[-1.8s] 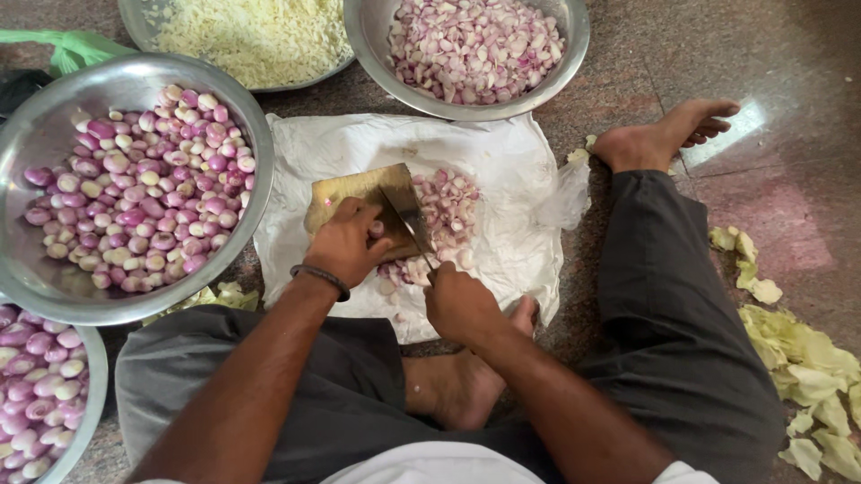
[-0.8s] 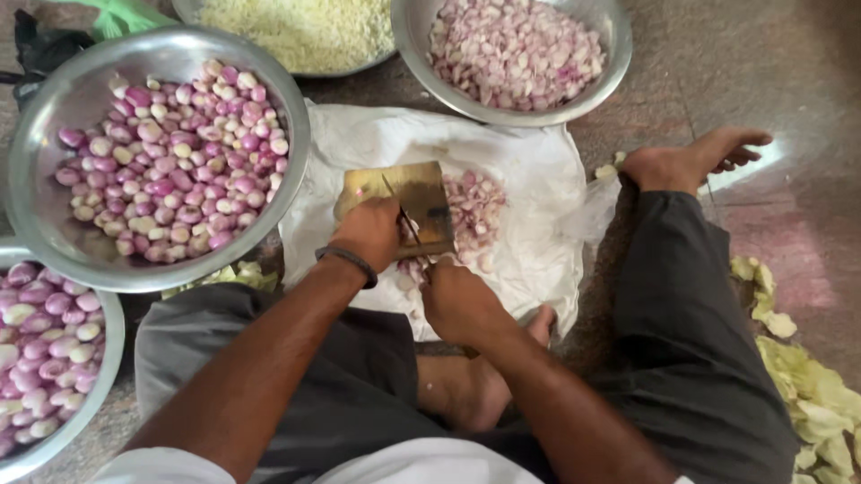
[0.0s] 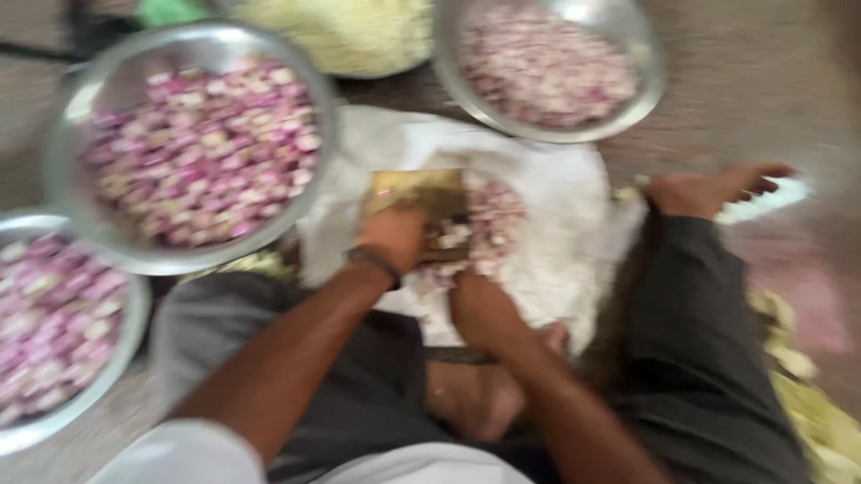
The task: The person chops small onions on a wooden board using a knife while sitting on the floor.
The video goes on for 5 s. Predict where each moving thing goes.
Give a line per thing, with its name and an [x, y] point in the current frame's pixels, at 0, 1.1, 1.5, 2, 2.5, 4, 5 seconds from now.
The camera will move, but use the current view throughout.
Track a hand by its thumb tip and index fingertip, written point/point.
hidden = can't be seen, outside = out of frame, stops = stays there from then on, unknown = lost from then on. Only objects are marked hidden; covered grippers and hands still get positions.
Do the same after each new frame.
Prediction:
dark-bladed kitchen knife: [451, 253] [462, 257] [490, 251] [475, 269] [486, 261] [465, 251] [446, 256]
handful of small peeled purple onions: hidden hidden [131, 179] [152, 161] [432, 227] [421, 227] [411, 228]
left hand: [419, 224]/[416, 220] [183, 186]/[149, 171] [164, 198]/[137, 190] [183, 164]/[162, 154] [449, 232]/[447, 205] [433, 230]/[421, 222] [420, 231]/[414, 225]
right hand: [452, 292]/[460, 287] [470, 299]/[482, 305] [481, 295]/[494, 301] [478, 306]/[489, 312] [483, 295]/[495, 301] [462, 290]/[475, 298] [450, 305]/[464, 301]

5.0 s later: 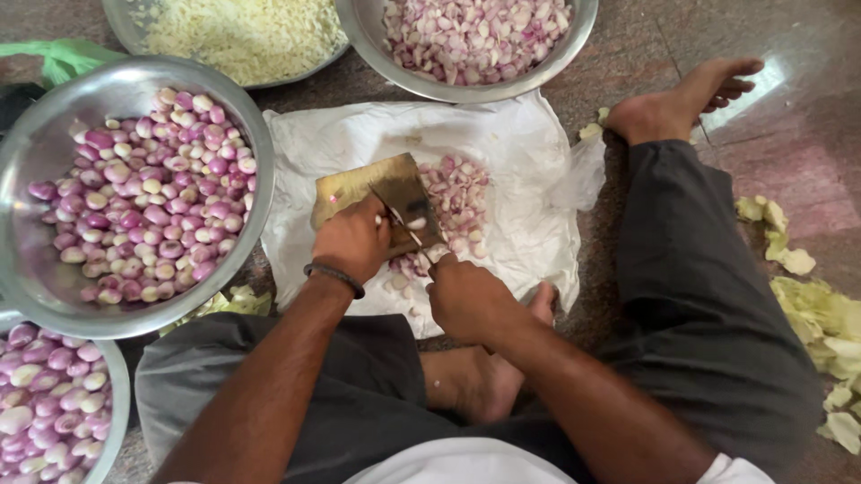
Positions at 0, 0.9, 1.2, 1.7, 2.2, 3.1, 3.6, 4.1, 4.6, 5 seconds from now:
dark-bladed kitchen knife: [416, 242] [430, 233] [413, 253] [399, 253] [402, 244] [397, 244] [432, 221] [409, 248] [401, 252] [407, 242]
handful of small peeled purple onions: [374, 222] [372, 222] [372, 221] [364, 223] [364, 223] [335, 211] [360, 219] stops
left hand: [383, 223]/[376, 218] [384, 227]/[369, 207] [372, 223]/[365, 216] [369, 224]/[363, 221] [372, 223]/[366, 222] [334, 186]/[340, 195] [360, 215]/[357, 197] [366, 226]/[358, 216] stops
right hand: [429, 291]/[444, 284] [435, 273]/[453, 269] [427, 297]/[446, 289] [406, 301]/[420, 289] [411, 282]/[420, 289] [418, 278]/[435, 271] [438, 260]/[457, 253] [438, 299]/[445, 284] [429, 295]/[437, 281] [417, 283]/[431, 276]

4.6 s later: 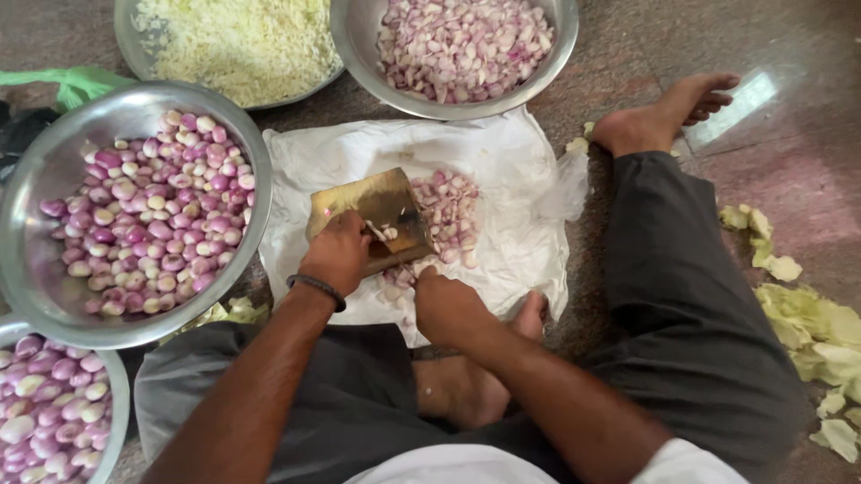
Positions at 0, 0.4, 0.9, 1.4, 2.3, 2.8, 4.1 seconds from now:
dark-bladed kitchen knife: [401, 261] [406, 251] [394, 263] [418, 246] [405, 256] [399, 249] [423, 249]
left hand: [369, 236]/[359, 226] [367, 237]/[355, 229] [364, 235]/[356, 228] [357, 222]/[351, 218] [366, 229]/[357, 227] [368, 233]/[361, 229] [365, 227]/[365, 215]
right hand: [428, 303]/[436, 290] [417, 291]/[431, 284] [417, 302]/[428, 294] [422, 293]/[436, 290] [418, 300]/[434, 290] [415, 289]/[427, 292] [430, 287]/[448, 284]

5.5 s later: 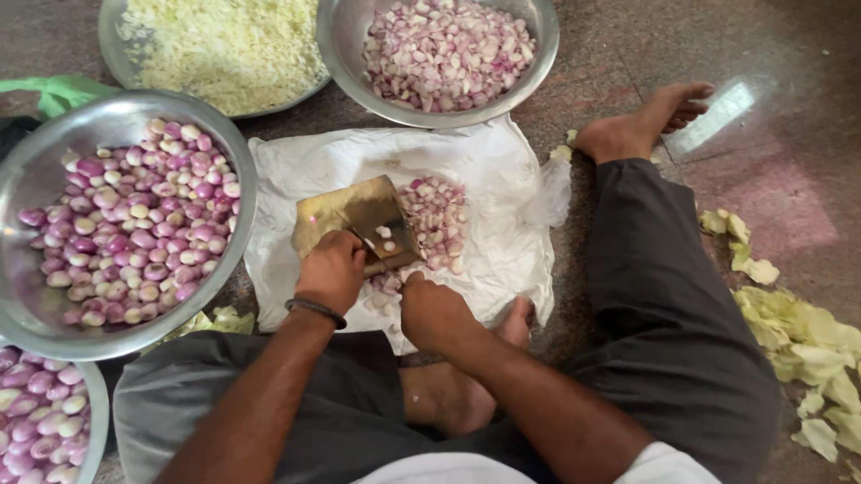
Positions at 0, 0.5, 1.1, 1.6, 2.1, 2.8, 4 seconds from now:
dark-bladed kitchen knife: [387, 266] [389, 269] [407, 258] [387, 268] [381, 271] [398, 257] [417, 258]
left hand: [361, 253]/[356, 247] [362, 257]/[355, 252] [362, 253]/[358, 238] [361, 247]/[357, 248] [359, 244]/[357, 244] [375, 249]/[371, 248] [119, 243]/[100, 246]
right hand: [407, 304]/[419, 293] [401, 310]/[412, 302] [416, 296]/[435, 288] [405, 312]/[414, 303] [389, 304]/[400, 301] [410, 295]/[419, 295] [435, 304]/[451, 302]

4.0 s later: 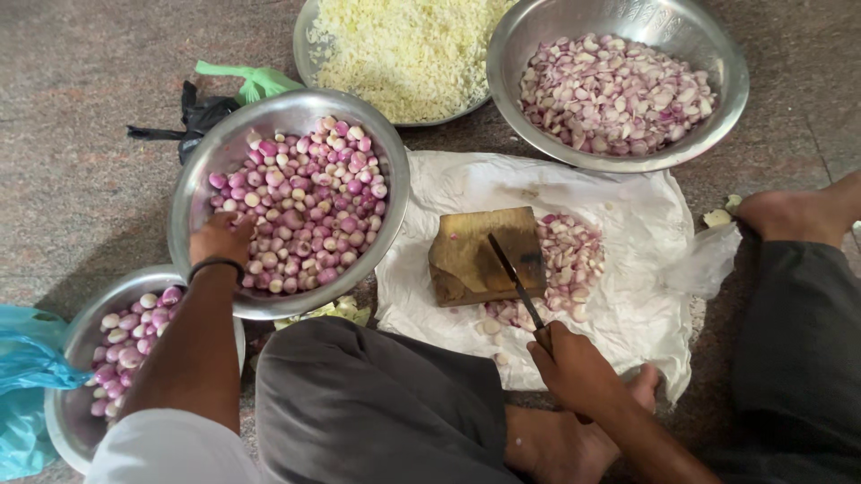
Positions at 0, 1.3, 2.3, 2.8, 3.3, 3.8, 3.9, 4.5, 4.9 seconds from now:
dark-bladed kitchen knife: [522, 292] [526, 289] [516, 291] [520, 281] [531, 285] [513, 291] [524, 291] [526, 283] [544, 277]
handful of small peeled purple onions: [231, 221] [449, 269] [477, 248] [481, 249] [488, 246] [489, 244] [486, 244] [484, 243] [495, 250]
left hand: [252, 219]/[236, 218] [453, 242]/[461, 244] [481, 245]/[474, 238] [479, 261]/[472, 253] [490, 248]/[482, 242] [495, 248]/[483, 245] [490, 247]/[479, 244] [482, 247]/[475, 242] [491, 254]/[501, 237]
right hand: [533, 344]/[548, 345] [518, 317]/[530, 334] [519, 337]/[535, 334] [525, 334]/[537, 328] [538, 342]/[551, 343] [517, 330]/[522, 333] [523, 327]/[529, 337] [537, 334]/[550, 330] [547, 323]/[564, 322]

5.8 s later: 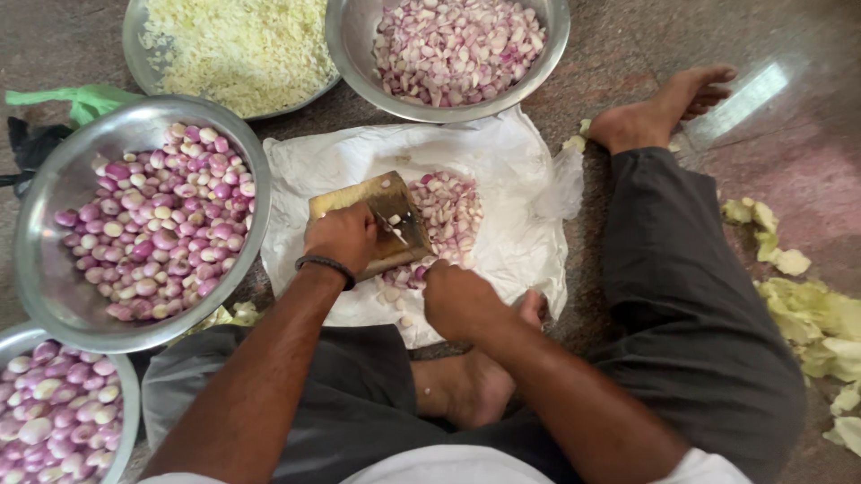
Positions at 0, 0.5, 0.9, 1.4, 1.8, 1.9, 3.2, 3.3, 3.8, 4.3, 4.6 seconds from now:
dark-bladed kitchen knife: [410, 249] [413, 264] [455, 217] [437, 243] [422, 250] [422, 256] [404, 254] [398, 261] [402, 255] stops
handful of small peeled purple onions: [371, 221] [333, 234] [423, 264] [390, 234] [380, 222] [379, 221] [370, 222] [370, 228] stops
left hand: [372, 225]/[364, 222] [351, 221]/[346, 225] [435, 281]/[430, 270] [407, 242]/[394, 225] [379, 225]/[370, 212] [378, 224]/[369, 215] [368, 230]/[359, 224] [373, 230]/[361, 223] [372, 225]/[365, 223] stops
right hand: [434, 294]/[445, 286] [428, 297]/[440, 292] [461, 254]/[478, 254] [443, 277]/[457, 274] [438, 298]/[452, 289] [434, 299]/[447, 291] [411, 298]/[423, 295] [408, 301]/[423, 301] [426, 290]/[434, 278] [424, 287]/[434, 278] [415, 293]/[427, 282]

